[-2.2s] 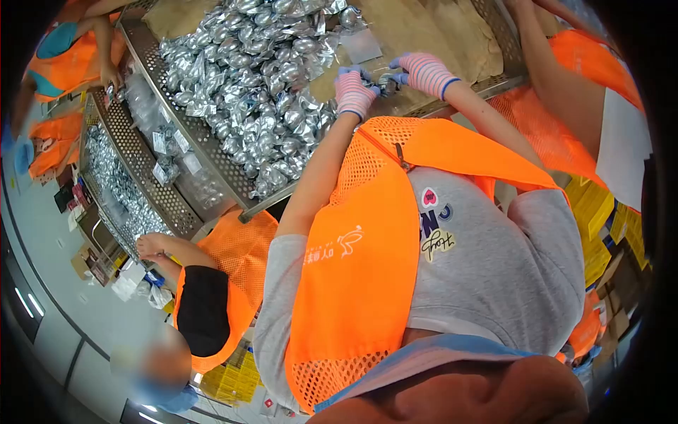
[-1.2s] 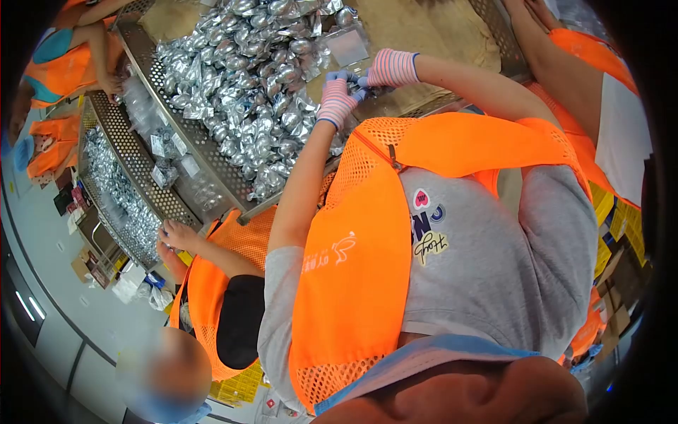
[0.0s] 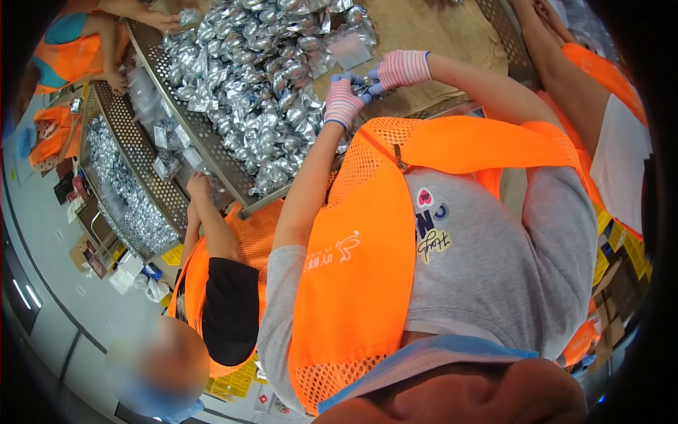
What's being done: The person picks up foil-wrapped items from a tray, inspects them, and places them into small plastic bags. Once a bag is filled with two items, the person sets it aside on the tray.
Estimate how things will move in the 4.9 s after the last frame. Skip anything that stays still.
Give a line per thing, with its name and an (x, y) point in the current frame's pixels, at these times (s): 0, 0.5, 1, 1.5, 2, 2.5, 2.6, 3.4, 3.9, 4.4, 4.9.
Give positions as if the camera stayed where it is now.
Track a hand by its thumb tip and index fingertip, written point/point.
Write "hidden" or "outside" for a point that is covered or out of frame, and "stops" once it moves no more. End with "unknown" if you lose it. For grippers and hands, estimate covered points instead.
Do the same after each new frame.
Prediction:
clear plastic tray of foil items: (363, 85) (369, 90) (372, 87) (367, 89) (364, 90) (370, 87) (416, 41) stops
clear plastic bag with white label: (349, 51) (349, 51) (349, 51) (349, 51) (349, 51) (349, 51) (349, 51) (349, 51) (349, 51) (349, 51) (378, 35)
silver foil-wrapped item: hidden hidden hidden hidden hidden hidden hidden hidden (287, 75) (382, 30) (427, 19)
left hand: (370, 97)/(356, 81) (370, 101)/(356, 82) (365, 105)/(356, 83) (359, 111)/(349, 81) (365, 107)/(351, 80) (358, 113)/(347, 78) (353, 117)/(344, 83) (325, 159)/(310, 140) (293, 91)/(299, 87) (331, 82)/(333, 82) (366, 54)/(356, 49)
right hand: (392, 82)/(379, 83) (393, 92)/(374, 87) (398, 88)/(375, 79) (401, 83)/(379, 83) (388, 88)/(368, 74) (402, 87)/(373, 73) (406, 83)/(381, 70) (389, 73)/(376, 62) (334, 107)/(312, 94) (407, 38)/(397, 36) (447, 31)/(437, 26)

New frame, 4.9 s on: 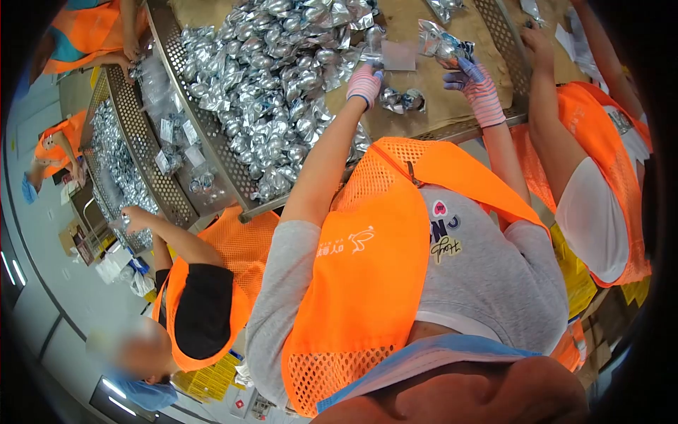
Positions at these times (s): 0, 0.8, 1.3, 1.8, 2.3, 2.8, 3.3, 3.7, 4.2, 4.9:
clear plastic tray of foil items: (403, 101) (403, 101) (403, 101) (403, 101) (403, 101) (403, 101) (403, 101) (403, 101) (406, 71) (409, 72)
clear plastic bag with white label: (397, 56) (409, 34) stops
silver foil-wrapped item: (445, 46) (417, 78) (446, 73) (422, 72) (417, 87) (412, 92) (413, 96) (411, 94) (393, 80) (395, 79)
left hand: (380, 73)/(371, 66) (416, 94)/(412, 59) (429, 87)/(424, 56) (415, 88)/(411, 73) (413, 102)/(410, 96) (412, 94)/(409, 83) (413, 95)/(410, 84) (410, 95)/(404, 86) (377, 101)/(375, 88) (337, 134)/(339, 121)
right hand: (462, 59)/(453, 53) (432, 79)/(423, 73) (459, 80)/(444, 66) (446, 101)/(432, 76) (438, 92)/(422, 78) (431, 95)/(416, 84) (416, 87)/(417, 85) (422, 86)/(419, 83) (411, 95)/(395, 89) (395, 101)/(382, 94)

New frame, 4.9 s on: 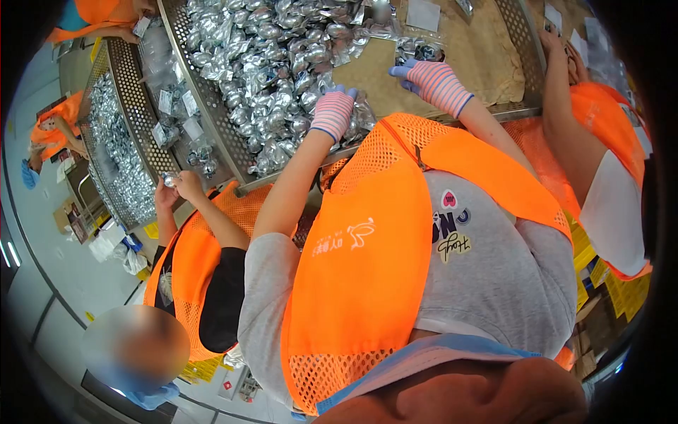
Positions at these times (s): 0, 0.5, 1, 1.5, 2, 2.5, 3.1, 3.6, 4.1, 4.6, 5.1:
clear plastic tray of foil items: (420, 52) (420, 52) (420, 52) (420, 52) (420, 52) (420, 52) (420, 52) (420, 52) (420, 52) (437, 58) (422, 58)
silver foil-wrapped item: hidden (319, 99) (334, 83) (335, 63) (372, 48) (362, 49) (364, 47) (363, 60) (387, 64) (451, 58) (425, 54)
left hand: (343, 110)/(346, 97) (328, 108)/(317, 92) (325, 77)/(333, 75) (339, 73)/(343, 69) (366, 74)/(356, 55) (353, 67)/(348, 58) (338, 65)/(334, 65) (359, 63)/(338, 45) (395, 86)/(375, 52) (431, 76)/(429, 30) (409, 72)/(425, 59)
right hand: (406, 80)/(393, 72) (400, 83)/(389, 75) (363, 105)/(353, 85) (356, 91)/(349, 61) (397, 48)/(382, 51) (380, 60)/(370, 58) (377, 59)/(382, 33) (373, 74)/(363, 52) (388, 78)/(385, 52) (446, 70)/(449, 49) (442, 79)/(440, 61)

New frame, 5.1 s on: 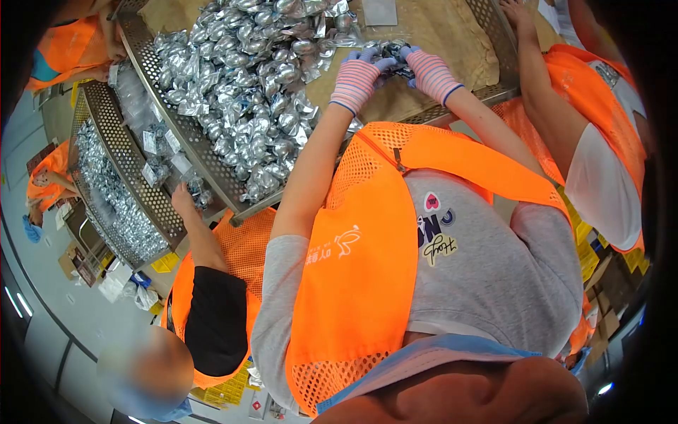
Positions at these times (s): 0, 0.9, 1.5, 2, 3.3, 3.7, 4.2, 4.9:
clear plastic bag with white label: (379, 12) (379, 12) (379, 12) (379, 12) (379, 12) (379, 12) (382, 12) (374, 30)
left hand: (378, 77)/(392, 60) (378, 79)/(371, 53) (383, 71)/(382, 43) (380, 85)/(395, 77) (374, 87)/(395, 81) (371, 85)/(365, 40) stops
right hand: (412, 77)/(407, 60) (408, 68)/(411, 35) (408, 68)/(397, 38) (403, 66)/(392, 41) (405, 48)/(391, 38) (406, 45)/outside (403, 44)/outside (397, 58)/(381, 25)

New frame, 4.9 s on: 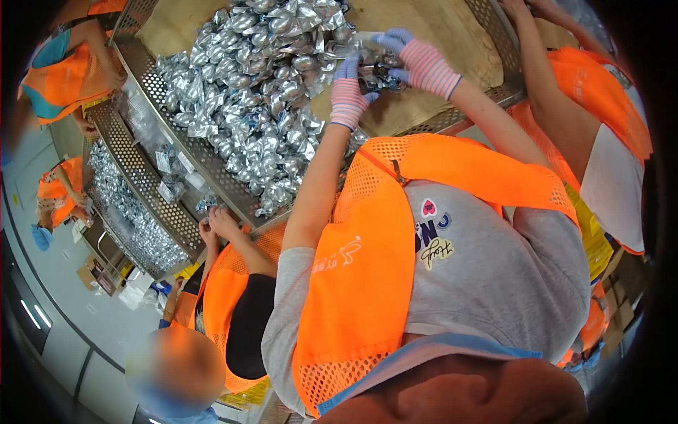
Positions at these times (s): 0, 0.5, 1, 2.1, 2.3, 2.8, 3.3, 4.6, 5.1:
clear plastic bag with white label: (372, 42) (377, 58) (374, 55) (385, 63) (389, 66) (388, 68) (386, 67) (376, 64) (375, 64)
left hand: (378, 95)/(361, 54) (376, 94)/(353, 71) (374, 94)/(355, 67) (351, 74)/(350, 72) (360, 78)/(356, 66) (363, 83)/(355, 60) (379, 76)/(359, 64) (377, 74)/(363, 62) (372, 75)/(356, 64)
right hand: (397, 71)/(378, 39) (401, 89)/(381, 59) (399, 86)/(377, 58) (411, 57)/(417, 52) (411, 69)/(407, 69) (404, 81)/(410, 69) (401, 75)/(411, 63) (396, 80)/(395, 54) (397, 61)/(397, 62)

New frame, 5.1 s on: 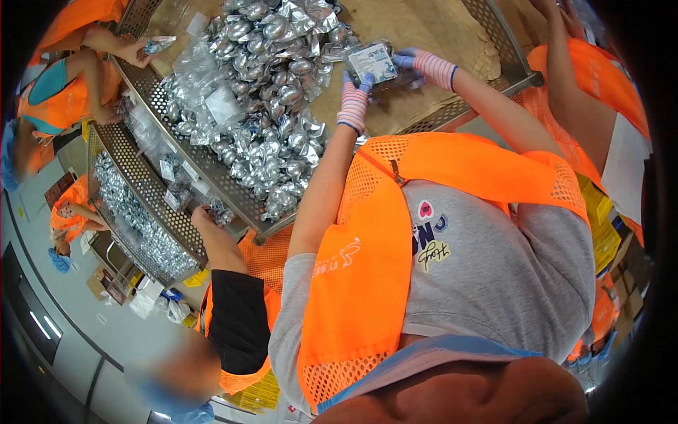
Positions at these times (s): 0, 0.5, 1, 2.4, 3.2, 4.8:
clear plastic tray of foil items: (372, 66) (370, 66) (371, 66) (377, 62) (371, 47) outside
clear plastic bag with white label: (372, 64) (370, 64) (370, 64) (378, 59) (371, 45) outside
left hand: (369, 74)/(353, 65) (369, 74)/(356, 65) (370, 74)/(357, 62) (355, 76)/(354, 70) (361, 83)/(333, 60) (178, 389)/(186, 400)
right hand: (392, 60)/(393, 60) (402, 63)/(390, 54) (389, 57)/(387, 55) (396, 57)/(397, 62) (401, 49)/(395, 49) (368, 36)/(358, 13)

